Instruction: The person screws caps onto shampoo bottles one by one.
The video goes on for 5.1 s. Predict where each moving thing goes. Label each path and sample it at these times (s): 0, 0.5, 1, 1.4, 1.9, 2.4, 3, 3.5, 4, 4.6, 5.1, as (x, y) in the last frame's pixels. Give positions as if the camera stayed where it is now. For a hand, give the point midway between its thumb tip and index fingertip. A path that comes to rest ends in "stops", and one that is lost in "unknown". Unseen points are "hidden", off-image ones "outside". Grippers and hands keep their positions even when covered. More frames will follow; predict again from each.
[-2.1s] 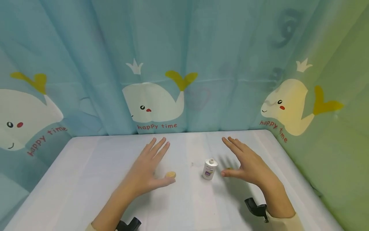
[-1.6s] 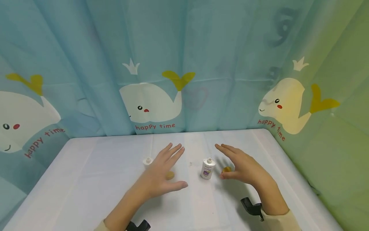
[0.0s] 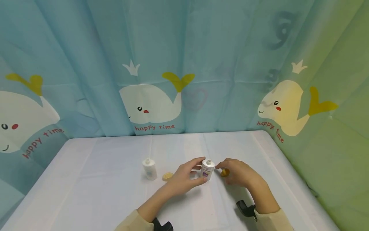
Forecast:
white shampoo bottle with purple label: (206, 171) (207, 171) (207, 170) (204, 169) (196, 168) (192, 171) (193, 175) (191, 172) (192, 174) (191, 172) (191, 171)
gold bottle cap: (225, 173) (224, 172) (223, 170) (223, 167) (215, 164) (209, 160) (203, 165) (201, 162) (203, 166) (201, 163) (201, 162)
left hand: (207, 169) (207, 170) (208, 171) (204, 169) (197, 170) (193, 172) (195, 176) (192, 174) (195, 176) (193, 174) (192, 173)
right hand: (223, 177) (223, 175) (223, 173) (220, 169) (213, 166) (208, 162) (203, 166) (204, 168) (204, 169) (202, 167) (202, 166)

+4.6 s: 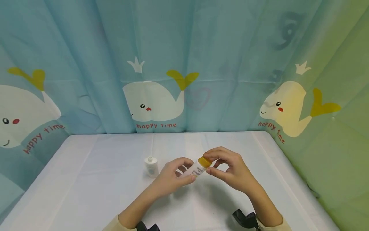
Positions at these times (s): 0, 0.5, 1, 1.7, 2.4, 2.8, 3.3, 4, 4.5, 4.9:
white shampoo bottle with purple label: (194, 171) (194, 170) (195, 173) (194, 170) (193, 171) (194, 173) (194, 172) (193, 177) (194, 180) (194, 179)
gold bottle cap: (205, 162) (205, 161) (206, 164) (204, 160) (204, 163) (206, 164) (204, 162) (205, 167) stops
left hand: (196, 172) (195, 172) (197, 174) (195, 172) (195, 172) (197, 174) (196, 172) (197, 175) (198, 180) (199, 179)
right hand: (206, 165) (206, 165) (205, 167) (205, 164) (205, 165) (205, 166) (205, 163) (206, 169) stops

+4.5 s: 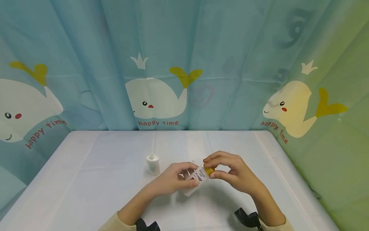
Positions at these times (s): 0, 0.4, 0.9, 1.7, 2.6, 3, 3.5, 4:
white shampoo bottle with purple label: (195, 179) (196, 179) (195, 176) (196, 173) (198, 164) (207, 166) (213, 166) (214, 169)
gold bottle cap: (209, 170) (209, 168) (209, 166) (208, 164) (200, 151) (206, 151) (214, 153) (213, 156)
left hand: (200, 179) (201, 178) (200, 176) (200, 175) (197, 163) (204, 160) (210, 160) (210, 162)
right hand: (208, 173) (207, 171) (206, 170) (206, 166) (206, 162) (209, 162) (215, 161) (215, 163)

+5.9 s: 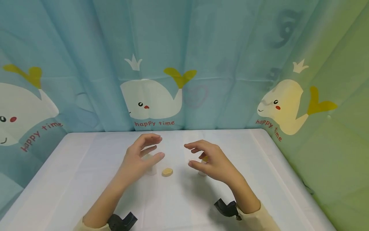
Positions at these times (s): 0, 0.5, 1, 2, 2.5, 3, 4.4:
white shampoo bottle with pale green label: (152, 169) (152, 169) (152, 169) (150, 164) (152, 164) (154, 162) (159, 167)
pale gold bottle cap: (167, 172) (167, 172) (167, 172) (169, 173) (170, 172) (173, 159) (169, 158)
left hand: (161, 147) (145, 144) (149, 153) (151, 166) (153, 166) (157, 164) (162, 170)
right hand: (187, 157) (169, 164) (162, 174) (166, 178) (167, 174) (172, 160) (171, 159)

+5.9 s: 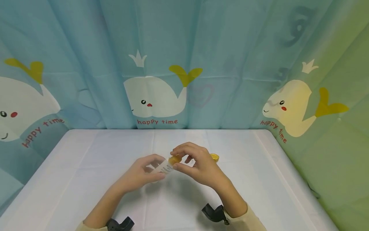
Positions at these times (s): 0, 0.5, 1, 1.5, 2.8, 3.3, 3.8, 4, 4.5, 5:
white shampoo bottle with pale green label: (163, 169) (162, 168) (162, 166) (162, 167) (162, 165) (162, 167) (163, 168) (162, 168) (162, 167) (161, 176)
right hand: (172, 162) (172, 161) (174, 160) (174, 161) (173, 159) (173, 160) (171, 159) (171, 159) (173, 160) (172, 170)

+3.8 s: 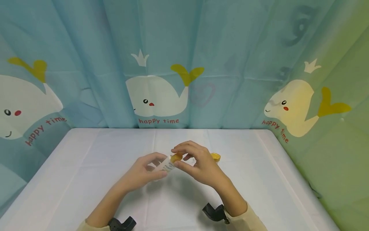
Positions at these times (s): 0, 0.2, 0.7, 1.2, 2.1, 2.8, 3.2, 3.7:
white shampoo bottle with pale green label: (164, 167) (164, 167) (163, 166) (163, 175) (165, 168) (167, 165) (167, 163) (163, 161)
pale gold bottle cap: (176, 157) (176, 157) (174, 156) (175, 165) (178, 159) (178, 157) (176, 153) (164, 149)
left hand: (168, 167) (167, 167) (166, 166) (167, 173) (170, 169) (169, 166) (169, 164) (164, 158)
right hand: (173, 158) (173, 158) (174, 159) (174, 169) (173, 163) (174, 159) (175, 153) (173, 157)

